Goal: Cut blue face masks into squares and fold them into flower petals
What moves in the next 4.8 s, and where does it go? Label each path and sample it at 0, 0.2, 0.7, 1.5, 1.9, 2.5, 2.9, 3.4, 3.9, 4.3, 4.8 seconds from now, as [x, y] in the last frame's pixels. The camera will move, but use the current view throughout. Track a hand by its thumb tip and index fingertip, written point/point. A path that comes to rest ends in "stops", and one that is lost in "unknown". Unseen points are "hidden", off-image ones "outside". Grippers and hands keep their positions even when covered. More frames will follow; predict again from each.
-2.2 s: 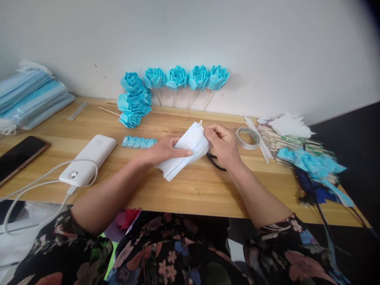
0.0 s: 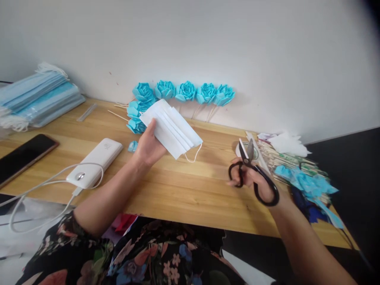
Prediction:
light blue face mask: [171, 129] [171, 129] [173, 129] [163, 132] [172, 138] [175, 141] [175, 142] [175, 141] [169, 132] [172, 135] [174, 137]
black-handled scissors: [251, 171] [224, 179] [211, 144] [194, 161] [201, 158] [203, 157] [203, 157] [204, 157] [202, 156] [204, 165] [203, 167]
left hand: [159, 115]/[170, 115] [158, 115]/[171, 115] [175, 127]/[183, 123] [169, 125]/[169, 122] [180, 134]/[183, 135] [183, 139]/[183, 139] [184, 139]/[186, 139] [184, 138]/[186, 139] [181, 134]/[178, 132] [184, 140]/[178, 136] [185, 141]/[180, 138]
right hand: [239, 170]/[228, 164] [219, 177]/[209, 170] [194, 148]/[200, 136] [184, 159]/[182, 159] [190, 153]/[189, 157] [193, 152]/[195, 159] [194, 151]/[195, 159] [195, 151]/[196, 160] [197, 154]/[191, 157] [195, 166]/[189, 161] [192, 171]/[188, 165]

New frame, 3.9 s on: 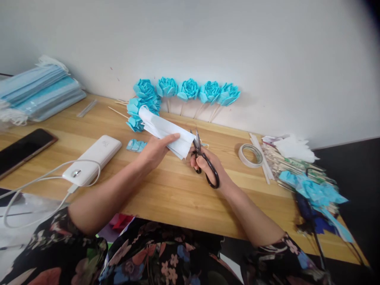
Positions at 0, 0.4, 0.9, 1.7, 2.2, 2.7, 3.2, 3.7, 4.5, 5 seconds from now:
black-handled scissors: [202, 158] [204, 167] [204, 170] stops
left hand: [181, 134]/[178, 131] [184, 140]/[178, 135] [185, 141]/[180, 137] [187, 141]/[182, 140] [186, 139]/[181, 141] [180, 132]/[177, 132] [179, 132]/[177, 131] [180, 132]/[177, 132] [186, 141]/[180, 137] [188, 142]/[182, 139]
right hand: [197, 156]/[190, 158] [195, 168]/[188, 162] [191, 173]/[187, 166] stops

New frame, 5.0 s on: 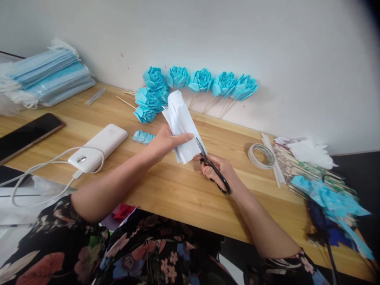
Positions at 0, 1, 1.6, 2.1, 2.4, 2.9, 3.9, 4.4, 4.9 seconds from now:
light blue face mask: [182, 127] [185, 131] [185, 131] [185, 131] [185, 131] [184, 129] [183, 131] [187, 136] [187, 136]
right hand: [200, 167]/[192, 162] [198, 166]/[199, 143] [197, 166]/[200, 142] [198, 164]/[200, 142] [198, 164]/[200, 142] [199, 163]/[201, 141] [200, 168]/[199, 143] stops

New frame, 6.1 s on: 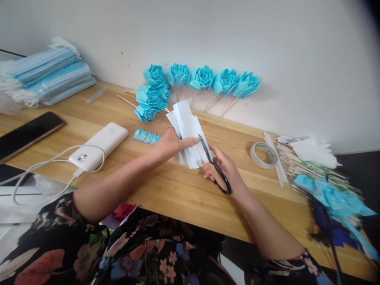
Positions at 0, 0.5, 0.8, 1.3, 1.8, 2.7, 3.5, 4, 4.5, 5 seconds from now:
light blue face mask: [188, 134] [187, 132] [185, 131] [190, 137] [190, 138] [191, 138] [188, 137] [179, 126] [179, 129] [183, 134]
black-handled scissors: [213, 163] [213, 163] [213, 162] [214, 164] [214, 164] [213, 163] [219, 163] [223, 162] [232, 157] [219, 161]
left hand: [202, 139]/[197, 132] [201, 134]/[196, 131] [198, 134]/[194, 128] [204, 141]/[199, 134] [204, 142]/[199, 136] [203, 142]/[199, 136] [196, 130]/[192, 124] [181, 115]/[177, 108] [181, 115]/[176, 111] [190, 122]/[184, 118]

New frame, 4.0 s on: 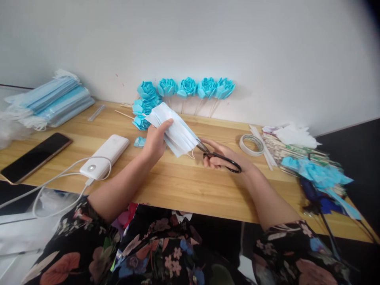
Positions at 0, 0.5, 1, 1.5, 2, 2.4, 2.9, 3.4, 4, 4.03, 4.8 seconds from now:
light blue face mask: [173, 129] [174, 132] [177, 135] [184, 139] [178, 132] [182, 135] [184, 136] [186, 141] stops
black-handled scissors: [215, 155] [221, 149] [211, 154] [210, 156] [209, 155] [209, 154] [207, 152] stops
left hand: [174, 119]/[169, 115] [174, 120]/[170, 117] [181, 124]/[177, 122] [193, 132]/[188, 132] [187, 128]/[183, 125] [192, 131]/[190, 133] [194, 135]/[191, 137] [196, 137]/[193, 139] stops
right hand: [207, 161]/[197, 140] [225, 146]/[207, 146] [206, 152]/[200, 152] [204, 153]/[201, 154] [205, 153]/[201, 154] [204, 151]/[202, 153] [203, 151]/[201, 151] stops

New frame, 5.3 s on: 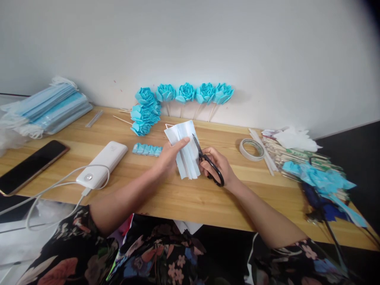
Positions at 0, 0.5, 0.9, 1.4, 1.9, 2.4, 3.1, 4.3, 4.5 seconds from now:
right hand: [200, 162]/[201, 158] [198, 163]/[199, 158] [197, 163]/[200, 158] [196, 161]/[200, 158] [194, 164]/[198, 159] [193, 167]/[198, 160] [198, 165]/[199, 158] stops

